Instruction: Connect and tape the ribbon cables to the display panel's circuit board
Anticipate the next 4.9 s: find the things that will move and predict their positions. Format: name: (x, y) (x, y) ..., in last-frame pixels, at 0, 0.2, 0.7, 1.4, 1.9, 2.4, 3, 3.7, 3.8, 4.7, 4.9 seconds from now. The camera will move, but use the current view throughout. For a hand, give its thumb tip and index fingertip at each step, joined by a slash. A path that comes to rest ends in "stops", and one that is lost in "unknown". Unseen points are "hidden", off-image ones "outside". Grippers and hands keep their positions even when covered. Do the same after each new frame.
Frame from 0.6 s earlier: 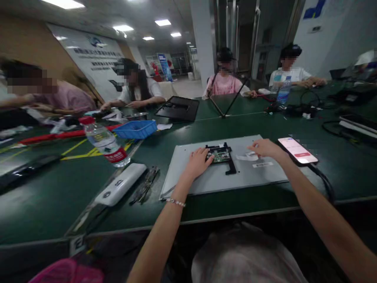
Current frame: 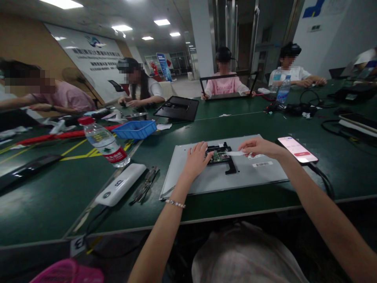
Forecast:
white flat ribbon cable: (237, 153) (231, 164) (237, 162) (234, 161) (232, 162) (230, 155) (232, 149) (234, 161) (231, 164) (235, 162) (236, 161)
left hand: (211, 153)/(209, 144) (212, 152)/(216, 145) (225, 168)/(237, 167) (226, 167)/(237, 162) (224, 165)/(233, 160) (225, 160)/(229, 152) (225, 154)/(228, 151) (224, 164)/(224, 160) (223, 162)/(224, 160) (226, 168)/(233, 164) (226, 168)/(233, 164)
right hand: (243, 152)/(238, 152) (238, 162)/(233, 161) (239, 160)/(235, 157) (238, 154)/(238, 157) (237, 161)/(233, 160) (238, 154)/(233, 152) (239, 147)/(235, 144) (240, 161)/(235, 159) stops

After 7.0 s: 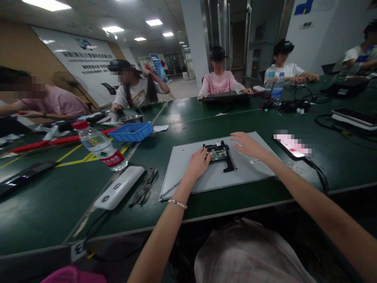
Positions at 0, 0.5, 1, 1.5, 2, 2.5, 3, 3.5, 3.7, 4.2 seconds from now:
grey wire cable: (176, 185) (174, 186) (182, 165) (187, 169) stops
left hand: (211, 154)/(209, 150) (209, 153)/(205, 149) (199, 151)/(198, 156) (192, 149)/(193, 147) (190, 148)/(192, 147) (193, 152)/(193, 152) stops
right hand: (235, 144)/(229, 140) (221, 142)/(218, 144) (235, 139)/(228, 138) (235, 139)/(228, 138) (234, 139)/(227, 139) (228, 142)/(226, 140) stops

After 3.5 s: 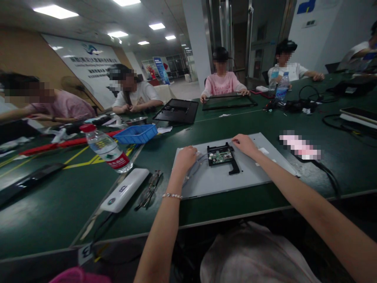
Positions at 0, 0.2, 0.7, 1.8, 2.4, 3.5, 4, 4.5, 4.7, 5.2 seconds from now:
grey wire cable: (193, 168) (194, 169) (193, 168) (174, 192) (174, 192) (172, 194) stops
left hand: (195, 154)/(197, 154) (195, 153)/(198, 152) (196, 153)/(198, 153) (211, 153)/(210, 156) (217, 154)/(212, 151) stops
right hand: (235, 142)/(232, 142) (235, 142)/(232, 142) (235, 142)/(232, 142) (235, 142)/(232, 141) (235, 142)/(234, 143) (234, 138)/(229, 137) (226, 141)/(223, 143) (223, 146)/(220, 147) stops

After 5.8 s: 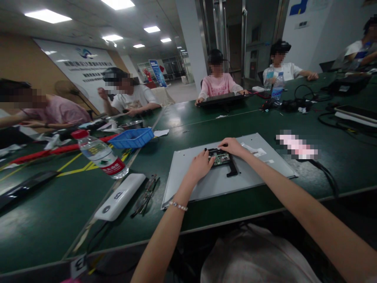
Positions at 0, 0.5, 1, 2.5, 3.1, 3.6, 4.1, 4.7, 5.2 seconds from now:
white flat ribbon cable: (249, 148) (249, 148) hidden (248, 147) (239, 145) (234, 165) stops
grey wire cable: (168, 200) (168, 200) (168, 200) (168, 200) (168, 200) (168, 200) (168, 200) (168, 200) (177, 193)
right hand: (220, 147)/(218, 148) (220, 147)/(218, 148) (230, 139)/(227, 141) (251, 151)/(250, 144) (248, 146)/(245, 144) (238, 163)/(236, 162) (238, 163)/(238, 160) (239, 166)/(236, 164) (238, 165)/(237, 164)

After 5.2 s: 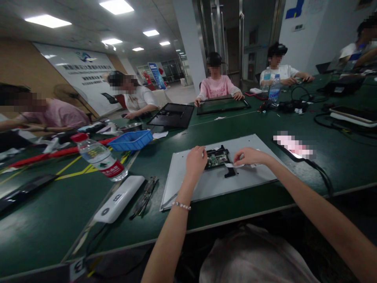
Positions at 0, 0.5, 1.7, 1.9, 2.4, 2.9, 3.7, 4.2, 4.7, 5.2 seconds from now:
white flat ribbon cable: (233, 165) (237, 166) (245, 146) stops
grey wire cable: (176, 195) (185, 179) (186, 179) (186, 179) (185, 179) (175, 195) (176, 194) (186, 178) stops
left hand: (206, 152)/(207, 149) (206, 155)/(206, 158) (213, 159)/(206, 155) (211, 157)/(207, 156) (202, 156)/(204, 156) (195, 156)/(196, 159) (205, 153)/(206, 149) (214, 157)/(213, 154) stops
right hand: (235, 166)/(235, 165) (236, 165)/(236, 165) (218, 147)/(215, 149) (225, 141)/(223, 143) (239, 141)/(234, 141) (236, 144)/(232, 142) (235, 141)/(232, 141) (226, 143)/(224, 143) (218, 149)/(217, 150) (218, 149)/(216, 151)

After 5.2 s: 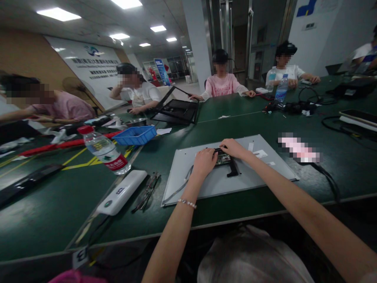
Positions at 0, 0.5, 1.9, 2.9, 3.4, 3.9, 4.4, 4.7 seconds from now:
grey wire cable: (188, 175) (175, 194) (197, 164) stops
left hand: (216, 153)/(216, 153) (198, 156)/(200, 153) (199, 155)/(199, 154) (201, 153)/(202, 152) stops
right hand: (221, 147)/(219, 149) (231, 143)/(227, 144) (240, 148)/(237, 149) (240, 149)/(237, 150) (239, 149)/(237, 150) (248, 145)/(246, 145) (250, 146)/(253, 149) (251, 146)/(253, 149)

